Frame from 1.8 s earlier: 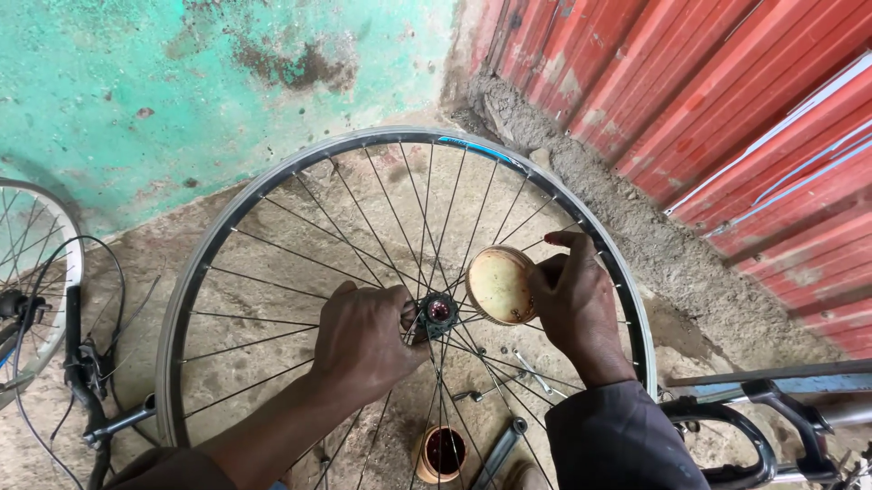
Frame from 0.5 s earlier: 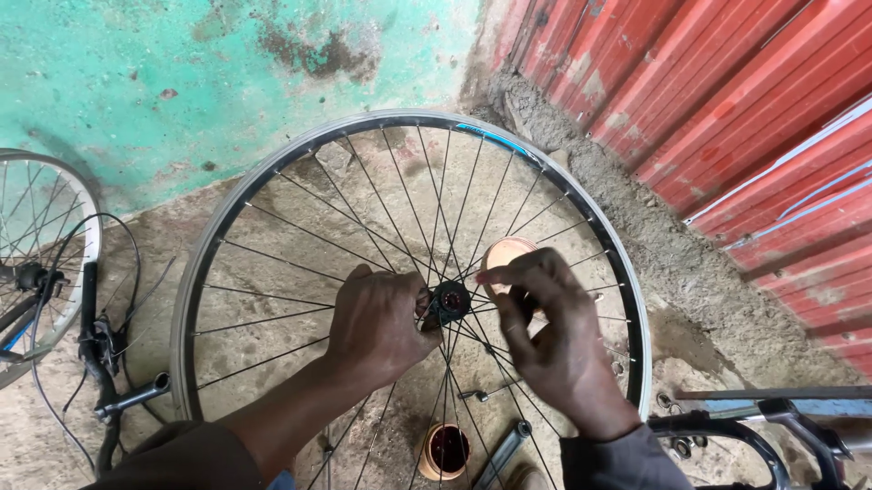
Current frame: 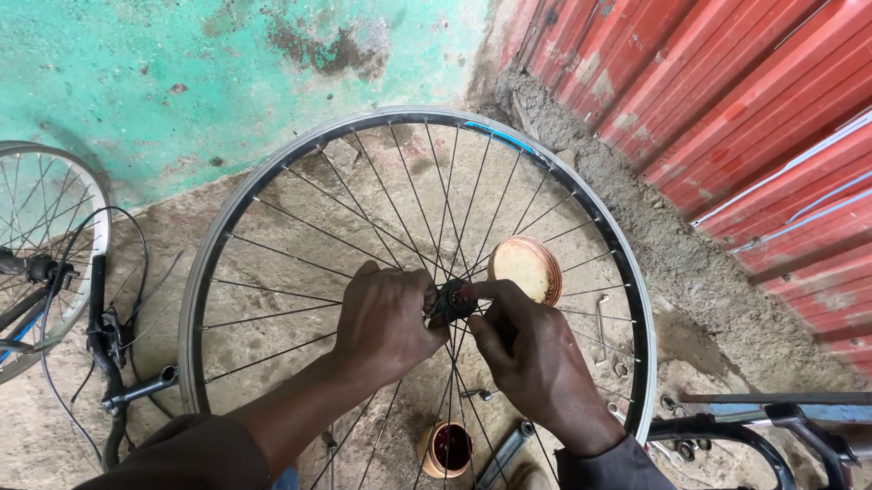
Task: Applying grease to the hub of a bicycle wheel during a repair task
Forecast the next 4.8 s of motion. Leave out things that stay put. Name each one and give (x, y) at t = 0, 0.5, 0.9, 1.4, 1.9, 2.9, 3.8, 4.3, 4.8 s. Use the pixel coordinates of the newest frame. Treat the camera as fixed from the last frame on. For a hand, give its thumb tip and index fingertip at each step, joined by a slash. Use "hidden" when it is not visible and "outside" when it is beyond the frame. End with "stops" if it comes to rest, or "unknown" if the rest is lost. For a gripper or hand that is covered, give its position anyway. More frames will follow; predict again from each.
right hand: (473, 320)/(459, 297) (464, 320)/(457, 304) (458, 326)/(456, 308) (455, 325)/(452, 307) (448, 330)/(446, 308) (585, 275)/(569, 256) (561, 302)/(534, 298) (564, 291)/(546, 276) (514, 305)/(498, 290)

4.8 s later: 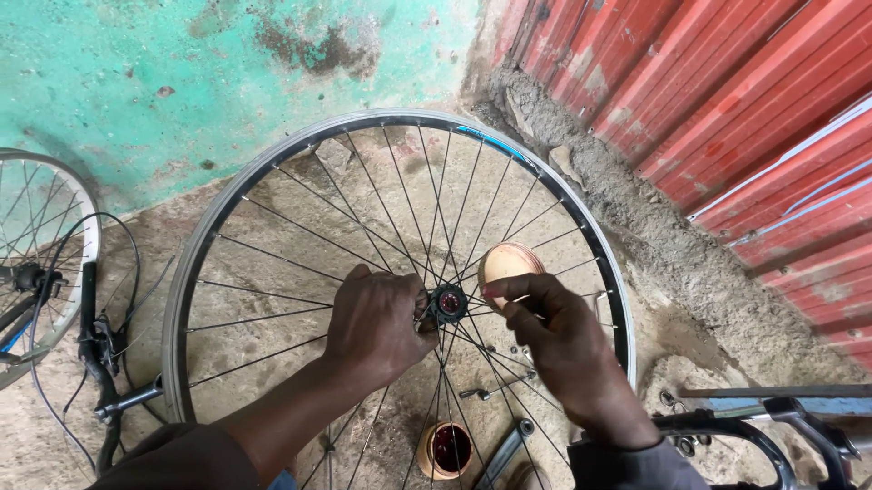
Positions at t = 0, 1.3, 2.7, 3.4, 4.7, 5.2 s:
right hand: (507, 307)/(490, 292) (482, 312)/(449, 305) (463, 325)/(442, 313) (482, 318)/(469, 283) (477, 320)/(480, 274) (465, 325)/(464, 278)

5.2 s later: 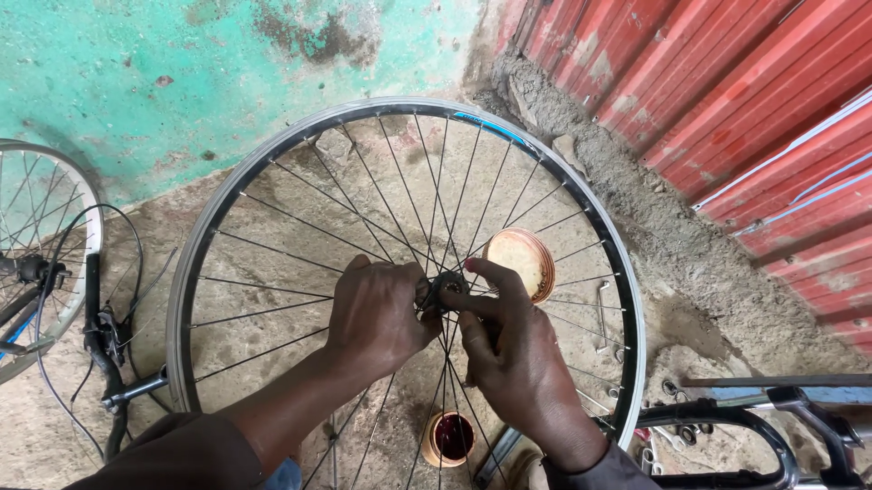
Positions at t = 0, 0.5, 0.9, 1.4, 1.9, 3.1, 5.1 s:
bicycle wheel with black rim and blue decal: (443, 293) (444, 292) (444, 293) (442, 294) (442, 294) (425, 277) (465, 221)
left hand: (434, 314)/(418, 298) (433, 315)/(416, 297) (440, 315)/(417, 299) (433, 316)/(418, 298) (435, 315)/(419, 297) (415, 300)/(396, 286) unknown
right hand: (467, 316)/(466, 269) (472, 317)/(473, 259) (483, 313)/(485, 258) (471, 311)/(474, 266) (472, 313)/(475, 266) (531, 311)/(575, 239) (556, 283)/(626, 250)

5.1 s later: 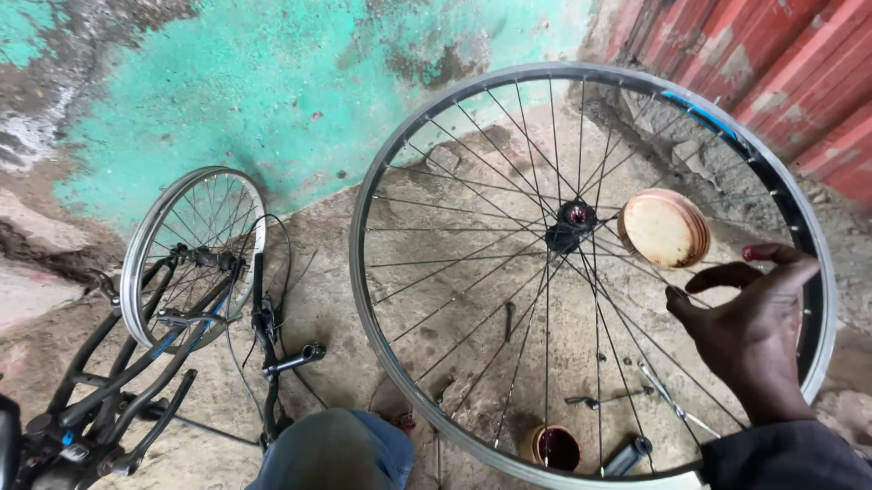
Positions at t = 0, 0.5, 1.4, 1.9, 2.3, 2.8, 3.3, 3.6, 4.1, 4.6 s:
bicycle wheel with black rim and blue decal: (571, 229) (536, 235) (527, 263) (531, 272) (542, 281) (552, 286) stops
round tan grease tub lid: (664, 229) (664, 229) (621, 262) (646, 257) (636, 251) (632, 242) (622, 241) stops
right hand: (670, 294)/(758, 262) (628, 305)/(698, 272) (657, 281)/(704, 260) (690, 280)/(743, 254) (668, 271)/(725, 252) (643, 277)/(665, 250) (609, 300)/(612, 276) (604, 302)/(609, 280) (620, 289)/(624, 269) (588, 302)/(588, 276)

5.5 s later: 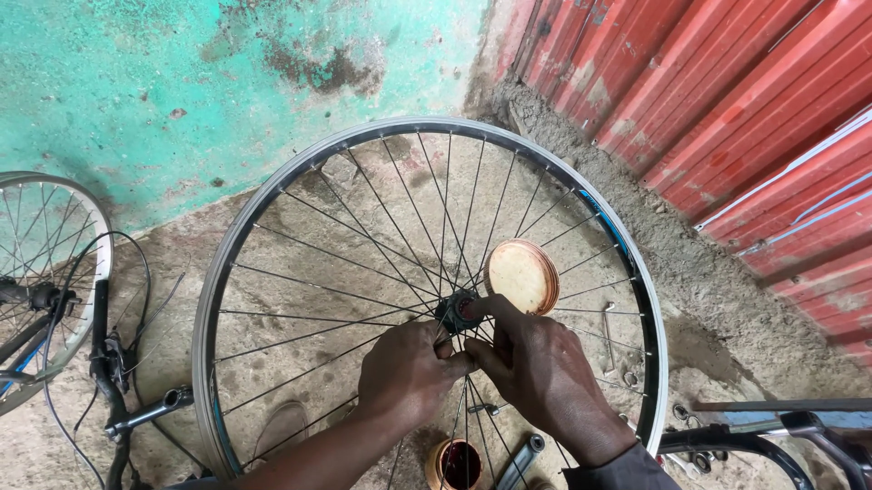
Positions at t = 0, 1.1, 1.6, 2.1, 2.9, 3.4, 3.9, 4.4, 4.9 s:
left hand: (475, 363)/(447, 369) (456, 360)/(446, 359) (452, 355)/(443, 367) (472, 334)/(440, 353) (462, 337)/(444, 355) (467, 339)/(445, 343) (460, 341)/(446, 354) (451, 342)/(450, 349) (480, 338)/(447, 356)
right hand: (472, 347)/(467, 319) (456, 354)/(456, 311) (452, 345)/(447, 309) (467, 337)/(462, 295) (462, 344)/(453, 302) (473, 335)/(455, 297) (464, 344)/(454, 304) (457, 348)/(451, 291) (472, 336)/(462, 295)

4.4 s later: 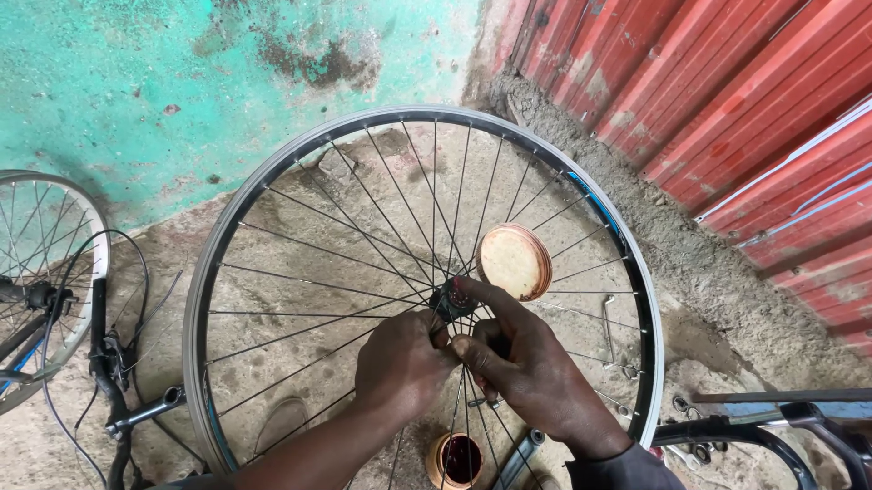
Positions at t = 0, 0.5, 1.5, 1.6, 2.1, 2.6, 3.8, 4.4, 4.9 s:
bicycle wheel with black rim and blue decal: (451, 299) (451, 299) (450, 298) (451, 298) (452, 299) (459, 307) (329, 236) (354, 245) (356, 242)
round tan grease tub lid: (514, 261) (514, 261) (514, 261) (514, 261) (514, 261) (531, 277) (611, 285) (594, 292) (591, 294)
left hand: (449, 338)/(448, 345) (479, 334)/(446, 353) (483, 337)/(447, 354) (468, 345)/(444, 355) (478, 344)/(436, 358) (480, 357)/(444, 360) (327, 226)/(314, 254) (357, 235)/(340, 253) (368, 246)/(348, 260)
right hand: (455, 345)/(448, 287) (470, 333)/(459, 291) (468, 335)/(458, 299) (463, 338)/(453, 301) (556, 271)/(568, 238) (555, 282)/(594, 244) (631, 284)/(680, 252) (611, 283)/(664, 259) (609, 285)/(663, 262)

